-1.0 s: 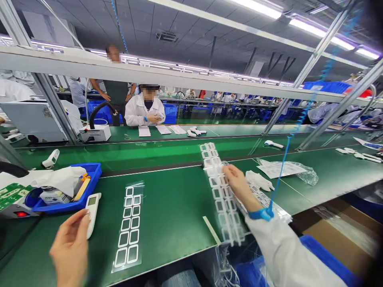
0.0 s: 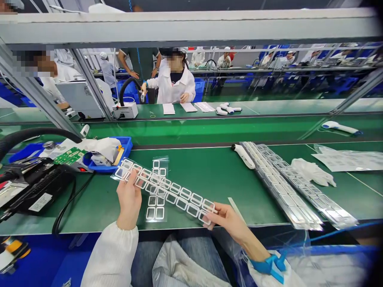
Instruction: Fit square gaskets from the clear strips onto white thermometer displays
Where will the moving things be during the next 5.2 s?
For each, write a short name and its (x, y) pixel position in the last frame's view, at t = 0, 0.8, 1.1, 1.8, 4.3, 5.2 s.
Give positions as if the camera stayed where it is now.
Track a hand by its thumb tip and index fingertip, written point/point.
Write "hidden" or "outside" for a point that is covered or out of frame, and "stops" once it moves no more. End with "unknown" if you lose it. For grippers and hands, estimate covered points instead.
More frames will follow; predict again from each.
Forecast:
long clear strip of square gaskets: (165, 191) (171, 217) (176, 224) (181, 221) (179, 195) (191, 204)
left hand: (137, 170)/(134, 169) (182, 199)/(179, 202) (184, 205)/(182, 210) (188, 203)/(187, 211) (165, 159)/(170, 153) (189, 177)/(191, 177)
right hand: (207, 209)/(207, 214) (187, 188)/(190, 196) (189, 189)/(193, 200) (193, 191)/(191, 193) outside (220, 181)/(215, 183)

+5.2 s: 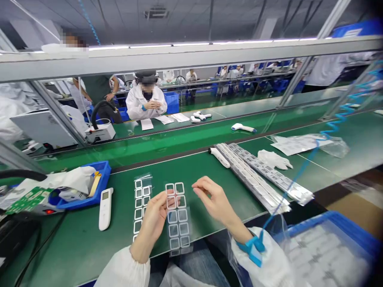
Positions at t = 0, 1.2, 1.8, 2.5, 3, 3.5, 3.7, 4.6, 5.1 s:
white infrared thermometer: (220, 157) (220, 157) (220, 157) (214, 154) (196, 166) outside outside outside outside
long clear strip of square gaskets: (178, 219) (159, 210) stops
white square gasket: hidden (195, 196) (168, 173) hidden hidden outside outside outside outside
left hand: (169, 192)/(172, 190) (150, 170)/(148, 165) (135, 175)/(137, 176) (129, 179)/(127, 176) (134, 213)/(137, 207) outside outside outside outside
right hand: (197, 189)/(194, 192) (200, 196)/(199, 197) (176, 191)/(169, 177) (210, 165)/(213, 150) (200, 173)/(206, 155) outside outside outside outside

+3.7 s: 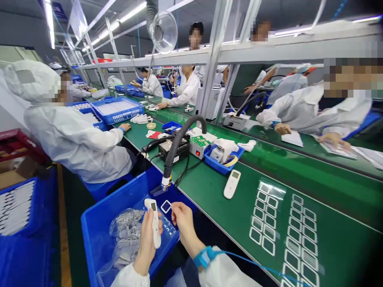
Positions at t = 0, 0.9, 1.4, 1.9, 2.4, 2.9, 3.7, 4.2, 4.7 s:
white infrared thermometer: (154, 222) (159, 219) (197, 258) (216, 268) (231, 279) outside outside outside outside
white square gasket: (166, 206) (164, 201) (236, 263) (251, 267) (258, 266) (255, 266) (248, 264) (266, 278) (267, 279)
left hand: (156, 207)/(158, 211) (156, 203)/(163, 207) (193, 236)/(201, 242) (209, 241)/(222, 262) (225, 249)/(236, 271) (242, 257)/(251, 284) (246, 259)/(251, 282) (270, 283)/outside outside
right hand: (172, 202)/(172, 209) (170, 199)/(170, 203) (241, 253)/(248, 267) (259, 260)/(263, 271) (266, 259)/(269, 270) (264, 254)/(264, 270) (262, 271)/(249, 257) (278, 269)/(262, 255) (275, 264)/(260, 255)

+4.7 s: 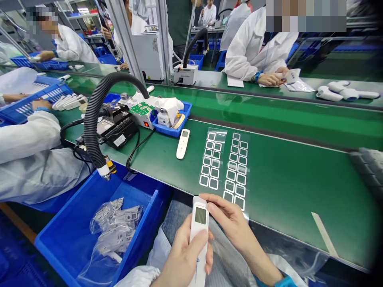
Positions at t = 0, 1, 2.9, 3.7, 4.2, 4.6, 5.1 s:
white infrared thermometer: (183, 143) (183, 143) (183, 143) (194, 138) (212, 131) (201, 132) (200, 131)
white infrared thermometer: (199, 238) (233, 247) hidden (377, 42) stops
left hand: (210, 225)/(209, 233) (217, 219)/(210, 221) (185, 138)/(180, 137) (205, 137)/(197, 136) (221, 132)/(214, 130) (210, 130)/(205, 127) (208, 129)/(202, 126)

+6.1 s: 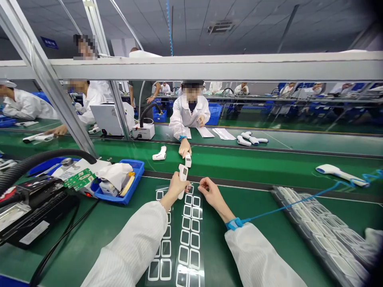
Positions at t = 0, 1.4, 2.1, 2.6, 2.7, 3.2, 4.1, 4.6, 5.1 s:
white infrared thermometer: (183, 179) outside outside outside outside outside outside outside outside
white square gasket: (196, 187) outside outside outside outside outside outside outside outside
left hand: (188, 177)/(186, 176) outside outside outside outside outside outside outside outside
right hand: (199, 185)/(200, 186) outside outside outside outside outside outside outside outside

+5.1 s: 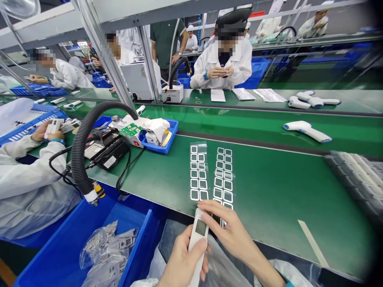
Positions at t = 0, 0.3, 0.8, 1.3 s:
white infrared thermometer: (197, 243) (203, 235) (234, 164) (253, 117)
white square gasket: (201, 227) (210, 228) (248, 168) hidden
left hand: (208, 234)/(207, 243) (215, 237)/(214, 235) (196, 149)/(194, 151) (189, 144)/(186, 146)
right hand: (203, 214)/(196, 210) (212, 220)/(204, 213) (249, 174)/(248, 171) (252, 122)/(254, 124)

